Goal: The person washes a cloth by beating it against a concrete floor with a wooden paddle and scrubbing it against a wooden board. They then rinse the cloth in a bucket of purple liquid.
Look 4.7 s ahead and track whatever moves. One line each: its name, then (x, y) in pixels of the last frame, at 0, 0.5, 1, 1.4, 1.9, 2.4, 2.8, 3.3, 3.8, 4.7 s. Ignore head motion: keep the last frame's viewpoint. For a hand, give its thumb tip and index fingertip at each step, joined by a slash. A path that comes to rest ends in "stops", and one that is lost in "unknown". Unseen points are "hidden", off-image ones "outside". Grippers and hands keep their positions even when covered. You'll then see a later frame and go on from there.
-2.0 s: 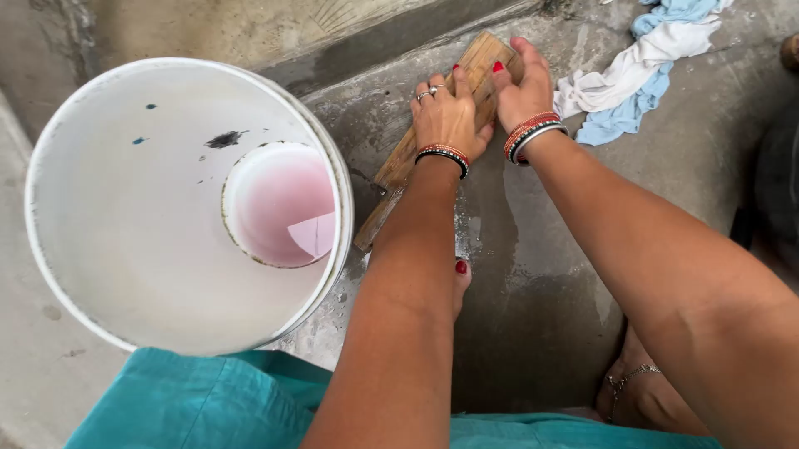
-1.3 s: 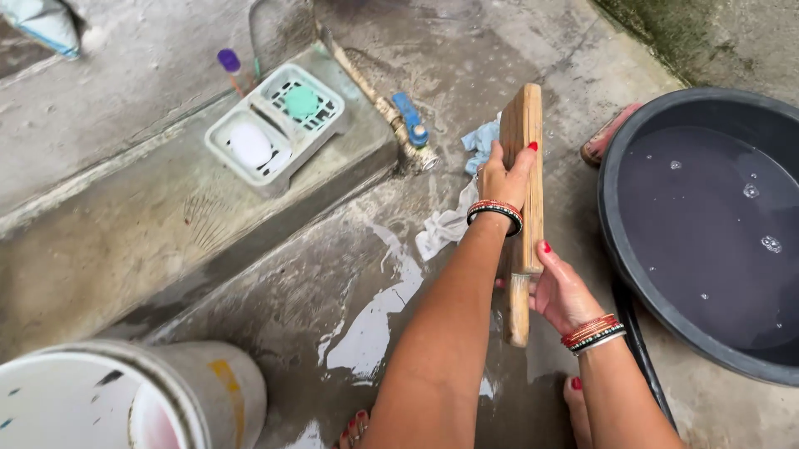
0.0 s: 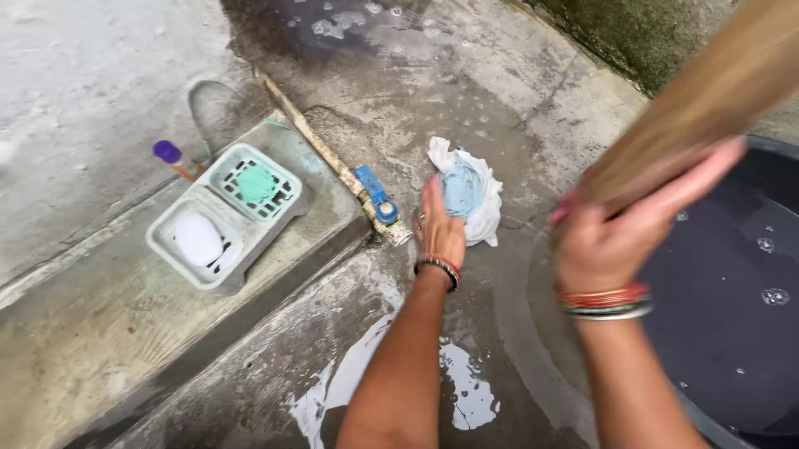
wooden washing paddle: (693, 106) (664, 65) (613, 80) (476, 209) (611, 105) (698, 58) (527, 109) (469, 164) (487, 235) (703, 77)
bundle of white and light blue cloth: (466, 191) (450, 197) (450, 197) (416, 185) (432, 185) (441, 203) (441, 203) (441, 203) (420, 196) (458, 193)
left hand: (455, 217)/(431, 174) (450, 274)/(430, 220) (474, 263)/(426, 217) (414, 224)/(411, 221) (441, 193)/(444, 167) (456, 242)/(416, 207) (445, 231)/(401, 199) (438, 227)/(399, 201) (438, 216)/(429, 202) (455, 250)/(439, 207)
right hand: (604, 190)/(734, 151) (589, 152)/(705, 73) (559, 177)/(640, 123) (503, 286)/(534, 242) (560, 201)/(632, 152) (620, 132)/(723, 73) (538, 215)/(576, 156) (500, 251)/(530, 202) (518, 311)/(547, 263) (623, 142)/(733, 85)

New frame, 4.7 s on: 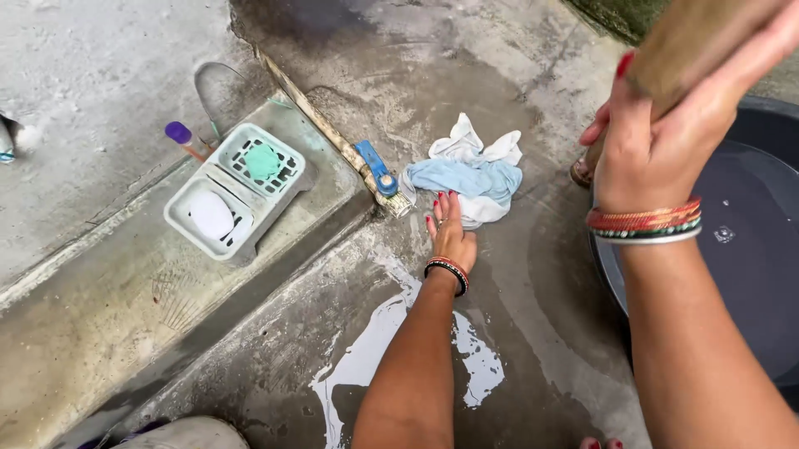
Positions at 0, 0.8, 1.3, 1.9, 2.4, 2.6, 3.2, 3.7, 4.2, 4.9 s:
wooden washing paddle: (705, 44) (479, 209) (506, 180) (506, 128) (678, 71) (486, 202) (488, 194) (658, 79) (652, 87) (490, 211)
bundle of white and light blue cloth: (468, 175) (468, 175) (447, 179) (462, 159) (485, 178) (485, 178) (485, 178) (496, 169) (482, 164) (485, 184)
left hand: (466, 235)/(448, 193) (457, 242)/(425, 197) (443, 221)/(434, 195) (457, 193)/(455, 165) (468, 249)/(440, 199) (467, 246)/(432, 197) (464, 248)/(430, 198) (484, 196)/(453, 172) (472, 201)/(445, 164) (465, 225)/(431, 193)
right hand: (624, 116)/(737, 51) (508, 283)/(543, 232) (522, 280)/(565, 224) (516, 241)/(565, 188) (576, 153)/(665, 123) (509, 267)/(542, 226) (509, 262)/(538, 220) (585, 168)/(679, 117) (577, 171)/(671, 157) (510, 292)/(550, 243)

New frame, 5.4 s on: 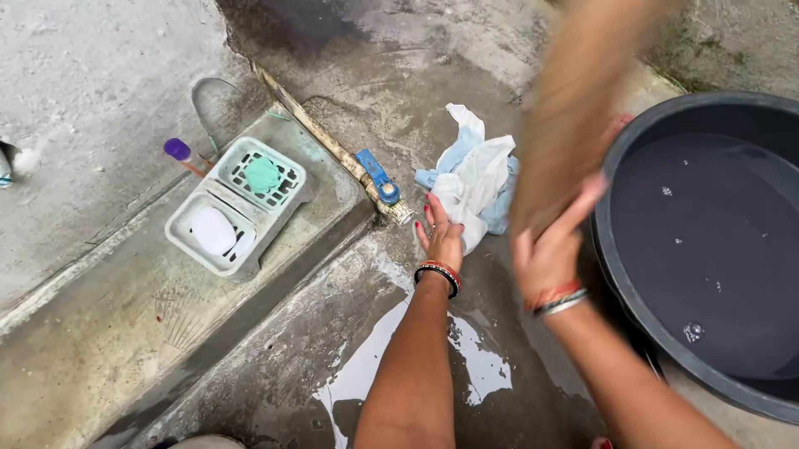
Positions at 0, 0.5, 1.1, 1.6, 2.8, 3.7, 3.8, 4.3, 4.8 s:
wooden washing paddle: (577, 106) (634, 71) (667, 69) (512, 105) (526, 81) (503, 147) (478, 197) (497, 174) (610, 96)
bundle of white and light blue cloth: (474, 178) (475, 179) (483, 154) (465, 181) (468, 175) stops
left hand: (461, 225)/(426, 191) (494, 215)/(452, 186) (497, 165)/(487, 134) (467, 225)/(441, 211) (457, 234)/(429, 197) (457, 237)/(426, 199) (459, 238)/(425, 199) (459, 239)/(420, 205) (463, 223)/(416, 192)
right hand: (531, 213)/(616, 177) (568, 159)/(667, 112) (599, 146)/(681, 84) (531, 210)/(562, 160) (526, 175)/(577, 117) (512, 255)/(560, 206) (509, 275)/(542, 225) (515, 274)/(557, 224) (547, 214)/(622, 168)

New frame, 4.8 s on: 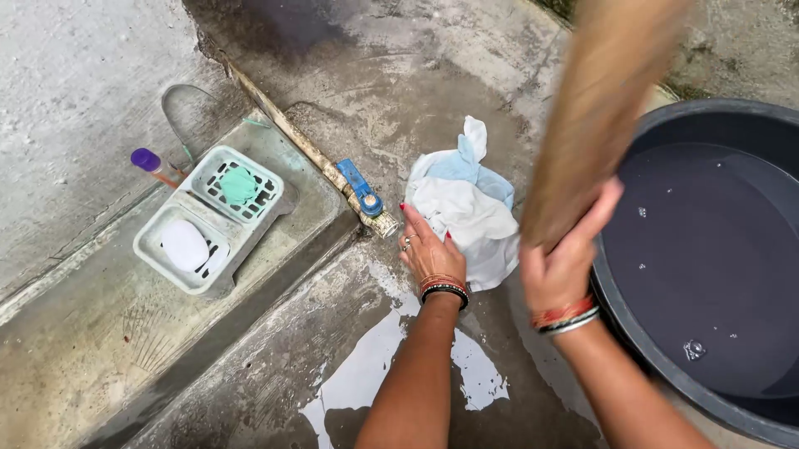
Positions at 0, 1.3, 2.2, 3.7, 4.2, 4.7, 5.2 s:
wooden washing paddle: (597, 112) (539, 135) (585, 99) (505, 172) (665, 107) (625, 90) (593, 91)
bundle of white and light blue cloth: (464, 210) (464, 210) (470, 150) (460, 198) (460, 198) (471, 190) (468, 166)
left hand: (450, 238)/(401, 206) (453, 241)/(422, 208) (482, 206)/(484, 153) (444, 244)/(408, 208) (441, 242)/(409, 210) (463, 253)/(433, 210) (463, 202)/(458, 169)
right hand: (534, 233)/(610, 187) (519, 261)/(581, 218) (557, 202)/(618, 133) (510, 287)/(563, 241) (576, 199)/(688, 161) (551, 183)/(646, 125) (546, 209)/(597, 148)

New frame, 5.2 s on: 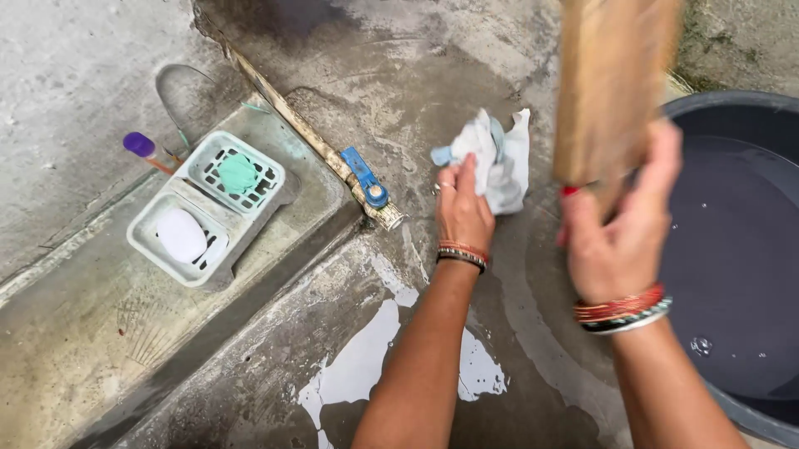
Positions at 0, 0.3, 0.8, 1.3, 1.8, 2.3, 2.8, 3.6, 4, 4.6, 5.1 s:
wooden washing paddle: (618, 81) (509, 168) (667, 106) (683, 92) (658, 81) (505, 104) (480, 157) (739, 76) (499, 140) (539, 123) (494, 183)
bundle of white and light blue cloth: (487, 160) (476, 192) (476, 192) (490, 189) (497, 151) (476, 182) (476, 182) (484, 191) (463, 189) (473, 141) (474, 173)
left hand: (468, 194)/(464, 159) (456, 236)/(437, 194) (467, 239)/(444, 196) (480, 238)/(443, 198) (478, 193)/(479, 154) (457, 223)/(429, 187) (444, 213)/(405, 192) (449, 234)/(422, 191) (449, 238)/(416, 191) (478, 171)/(463, 127) (457, 221)/(435, 180)
right hand: (560, 206)/(616, 142) (515, 282)/(574, 234) (565, 216)/(669, 181) (591, 188)/(712, 143) (609, 199)/(705, 123) (516, 227)/(564, 174) (503, 256)/(536, 211) (631, 163)/(765, 90) (526, 247)/(567, 193) (542, 244)/(587, 195) (515, 259)/(556, 212)

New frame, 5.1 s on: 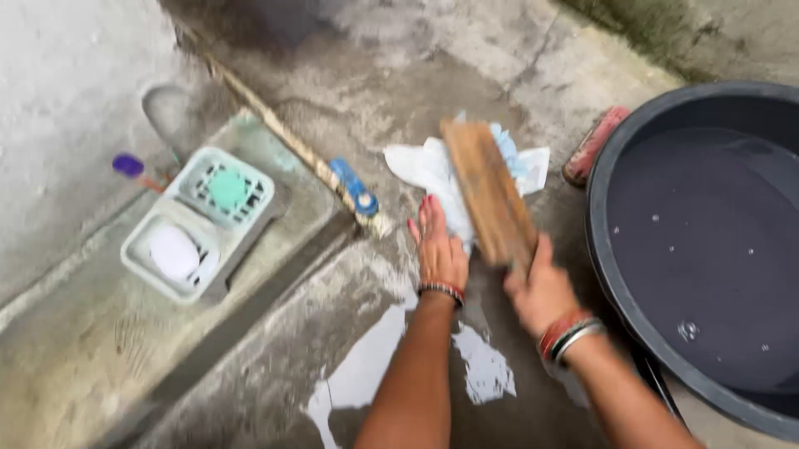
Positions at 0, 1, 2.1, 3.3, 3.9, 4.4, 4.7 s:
wooden washing paddle: (489, 197) (575, 130) (388, 247) (380, 300) stops
bundle of white and light blue cloth: (462, 172) (462, 172) (462, 172) (495, 218) (499, 211) (495, 243) (477, 256)
left hand: (454, 237)/(431, 198) (449, 221)/(413, 197) (435, 256)/(439, 220) (491, 269)/(479, 229) (523, 245)/(507, 199) (512, 275)/(495, 240) (502, 295)/(491, 262)
right hand: (512, 275)/(552, 224) (522, 241)/(603, 204) (671, 188)/(659, 167) (711, 195)/(695, 186) (708, 158)/(682, 158) (532, 254)/(520, 231) (457, 220)/(495, 175)

